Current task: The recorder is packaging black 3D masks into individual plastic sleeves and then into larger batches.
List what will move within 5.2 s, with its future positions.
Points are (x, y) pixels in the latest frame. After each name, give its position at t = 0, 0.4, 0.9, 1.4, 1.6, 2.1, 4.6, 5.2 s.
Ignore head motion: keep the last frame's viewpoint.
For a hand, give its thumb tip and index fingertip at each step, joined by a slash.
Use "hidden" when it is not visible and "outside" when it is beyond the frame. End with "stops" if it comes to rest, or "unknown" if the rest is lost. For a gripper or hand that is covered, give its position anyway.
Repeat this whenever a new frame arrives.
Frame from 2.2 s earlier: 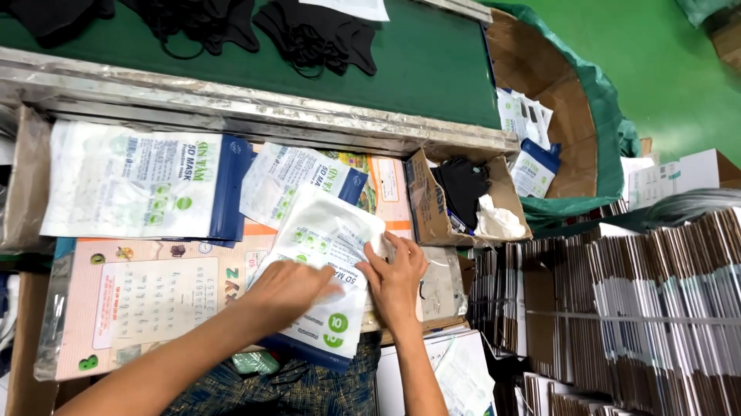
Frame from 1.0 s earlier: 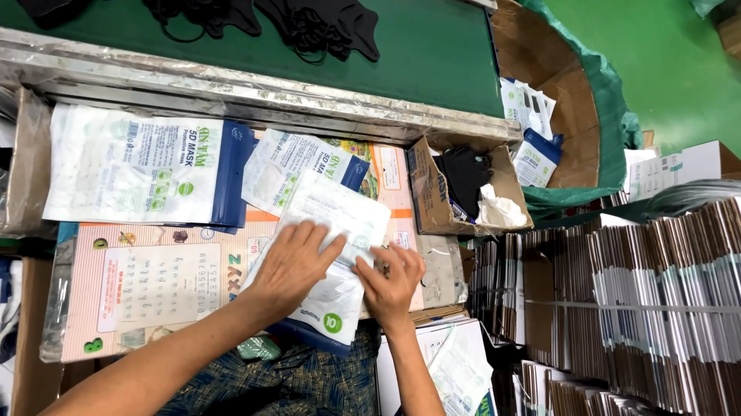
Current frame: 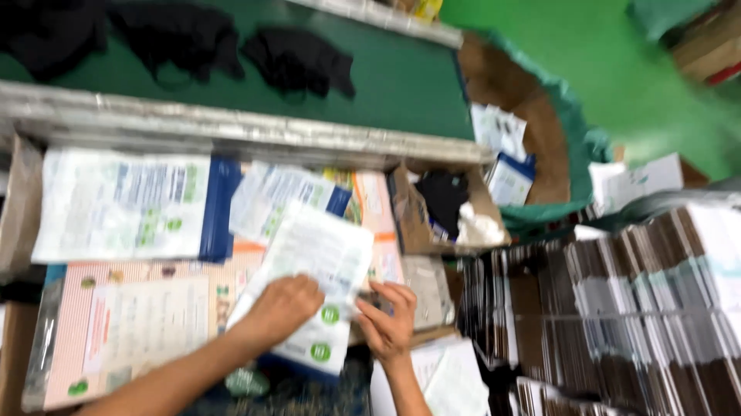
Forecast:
bundle of black masks: (299, 60) (299, 60) (299, 60) (299, 60) (299, 60) (299, 60) (222, 38) (510, 188)
left hand: (307, 304)/(310, 303) (315, 297)/(312, 292) (305, 298)/(303, 298) (309, 281)/(331, 255) (301, 300)/(304, 300) (304, 309)/(304, 307) unknown
right hand: (347, 315)/(352, 304) (347, 294)/(353, 279) (365, 295)/(368, 285) (344, 307)/(346, 297) (355, 315)/(363, 302) (437, 79)/(464, 94) (230, 28)/(250, 23) (517, 195)/(543, 187)

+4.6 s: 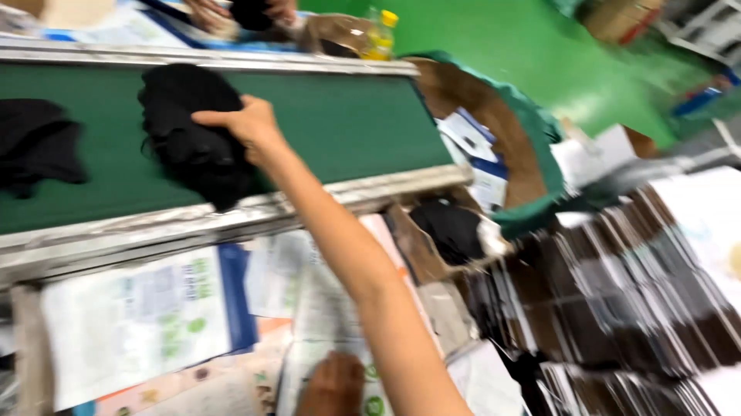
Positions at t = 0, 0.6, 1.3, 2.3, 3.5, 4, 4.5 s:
stack of white and blue mask sleeves: hidden (334, 357) (339, 353) (348, 354) stops
bundle of black masks: (199, 133) (496, 204) (459, 241) stops
right hand: (204, 121)/(219, 108) (504, 209)/(525, 197) (462, 292)/(454, 277) (407, 349)/(412, 338) (396, 360)/(394, 354) (394, 343)/(397, 329) (397, 369)/(397, 371)

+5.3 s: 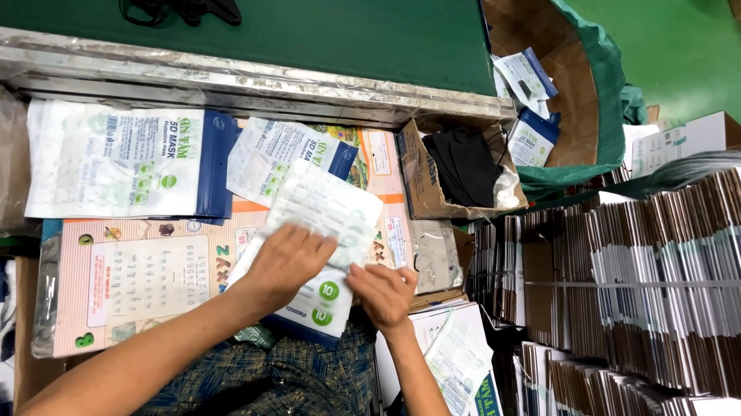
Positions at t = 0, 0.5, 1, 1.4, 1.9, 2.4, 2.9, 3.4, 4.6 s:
left hand: (308, 255)/(328, 236) (313, 257)/(325, 242) (317, 272)/(319, 261) (310, 262)/(311, 262) (315, 251)/(337, 224) (316, 283)/(315, 271) (304, 264)/(304, 266) (309, 251)/(335, 222) (307, 269)/(306, 269)
right hand: (357, 277)/(356, 271) (356, 259)/(358, 249) (358, 256)/(363, 241) (358, 277)/(362, 271) (356, 265)/(356, 255) (355, 257)/(362, 241) (359, 270)/(366, 260) (355, 253)/(356, 245) (358, 269)/(368, 258)

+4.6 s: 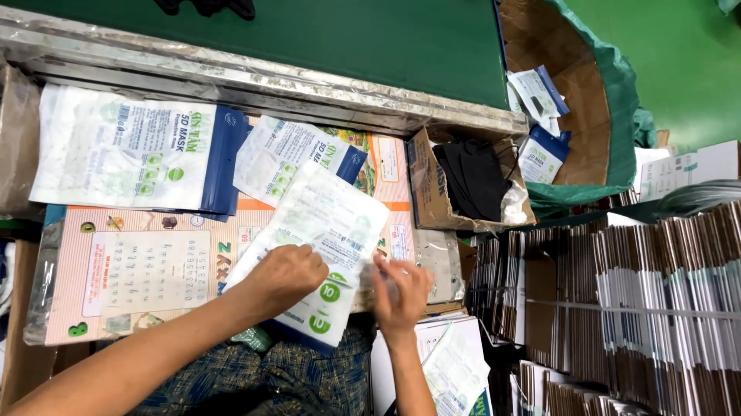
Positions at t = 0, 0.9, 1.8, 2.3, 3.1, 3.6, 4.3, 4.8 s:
left hand: (311, 271)/(310, 270) (327, 280)/(319, 270) (321, 260)/(331, 247) (326, 254)/(359, 204) (317, 264)/(318, 260) (327, 307)/(322, 284) (324, 266)/(324, 266) (330, 249)/(346, 235)
right hand: (363, 274)/(374, 263) (357, 259)/(369, 242) (361, 251)/(368, 237) (364, 250)/(369, 233) (375, 269)/(386, 242) (366, 271)/(372, 252) (369, 276)/(377, 266) (360, 277)/(363, 267)

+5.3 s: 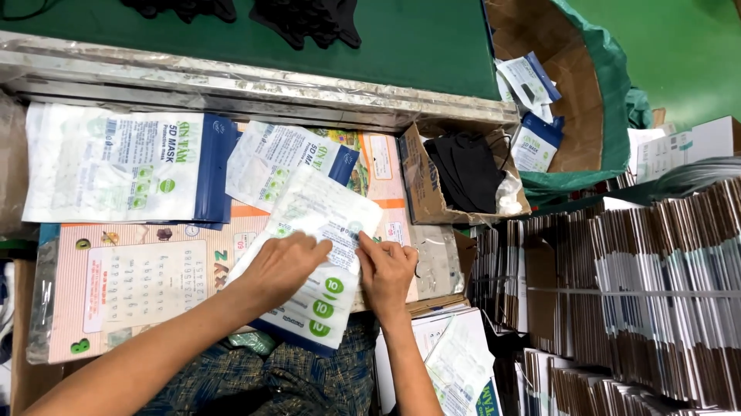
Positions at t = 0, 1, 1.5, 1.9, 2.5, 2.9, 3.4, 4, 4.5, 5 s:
left hand: (321, 263)/(320, 253) (311, 272)/(306, 268) (312, 245)/(335, 227) (325, 278)/(319, 263) (308, 255)/(311, 255) (315, 262)/(317, 259) (302, 269)/(303, 267) (313, 257)/(312, 258) (321, 246)/(337, 227) (330, 283)/(311, 275)
right hand: (357, 250)/(361, 234) (359, 269)/(371, 252) (350, 275)/(352, 264) (353, 252)/(358, 235) (353, 283)/(358, 278) (351, 258)/(357, 242) (367, 262)/(376, 247) (359, 283)/(361, 272) (358, 259)/(361, 244) (363, 251)/(373, 230)

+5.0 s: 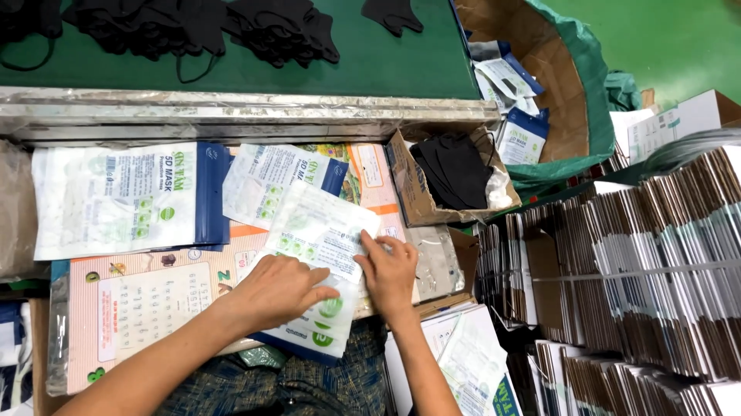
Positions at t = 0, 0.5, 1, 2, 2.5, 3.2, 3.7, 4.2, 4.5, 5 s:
bundle of black masks: (281, 31) (281, 31) (281, 31) (378, 47) (529, 122) (449, 164) stops
left hand: (329, 289)/(310, 284) (306, 272)/(310, 268) (313, 251)/(328, 226) (323, 281)/(319, 274) (334, 312)/(318, 285) (334, 307)/(311, 299) (312, 273)/(321, 250) (319, 291)/(299, 291) (308, 264)/(314, 254) (316, 291)/(303, 287)
right hand: (358, 256)/(366, 234) (357, 290)/(358, 276) (352, 267)/(352, 251) (384, 44)/(403, 39) (530, 131)/(551, 108) (451, 166)/(488, 140) (354, 258)/(356, 237) (374, 266)/(388, 253) (355, 259)/(359, 240) (379, 269)/(390, 257)

